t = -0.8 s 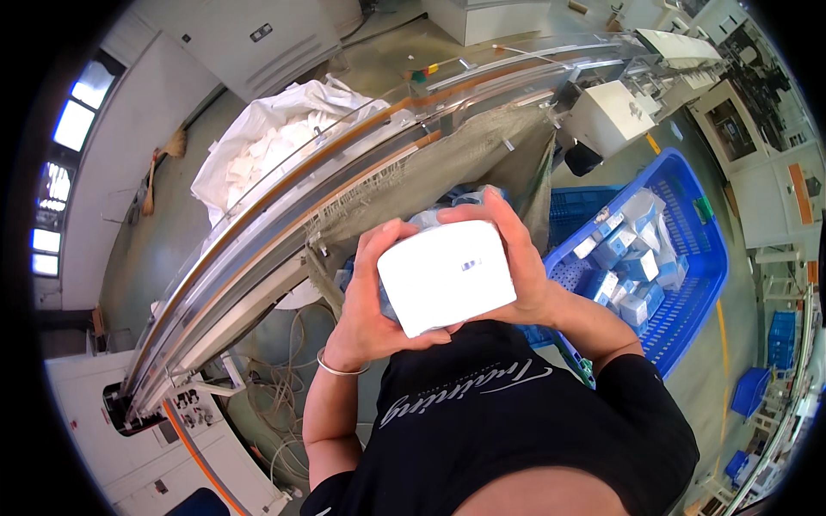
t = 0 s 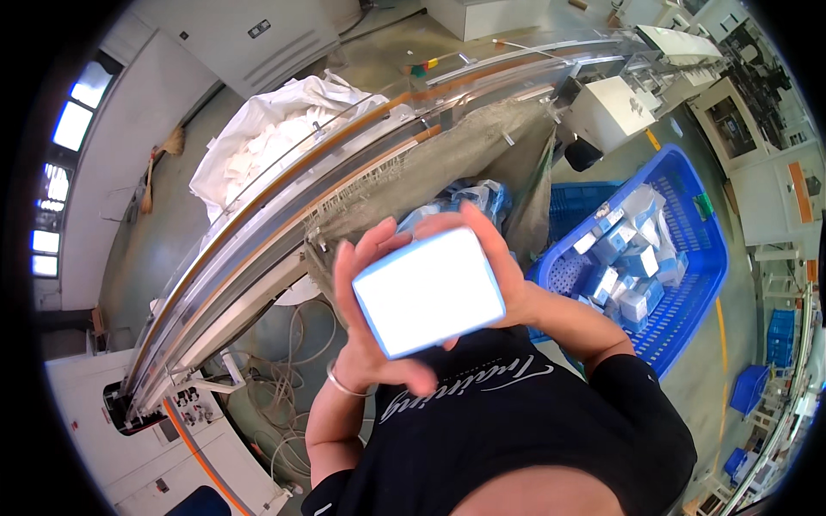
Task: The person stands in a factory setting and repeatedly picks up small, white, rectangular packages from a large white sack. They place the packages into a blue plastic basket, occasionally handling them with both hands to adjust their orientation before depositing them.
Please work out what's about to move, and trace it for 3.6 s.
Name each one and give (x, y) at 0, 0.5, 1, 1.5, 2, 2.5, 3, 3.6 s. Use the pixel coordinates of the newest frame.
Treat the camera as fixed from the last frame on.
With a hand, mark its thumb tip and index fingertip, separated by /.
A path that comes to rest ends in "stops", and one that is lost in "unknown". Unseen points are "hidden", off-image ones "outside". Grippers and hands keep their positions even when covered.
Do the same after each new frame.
white tissue stack: (429, 292) (428, 327) (443, 334) (475, 296) (633, 89) (638, 102) stops
blue and clear plastic wrapper: (429, 292) (431, 310) (454, 307) (480, 253) (436, 239) (416, 247) (416, 247) hidden
blue and white tissue pack: (585, 243) (585, 243) (585, 243) (585, 243) (585, 243) (585, 243) (593, 249) (524, 207)
left hand: (433, 374)/(333, 235) (417, 284)/(415, 252) (432, 293)/(453, 289) (459, 276)/(465, 257) (407, 271)/(406, 247) (391, 268)/(387, 259) (430, 258)/(432, 249) (468, 187)/(489, 183)
right hand: (446, 345)/(460, 201) (460, 327)/(445, 260) (494, 371)/(516, 345) (490, 312)/(476, 235) (657, 100)/(656, 100) (660, 177)/(654, 185) (592, 255)/(585, 258) (553, 281)/(572, 211)

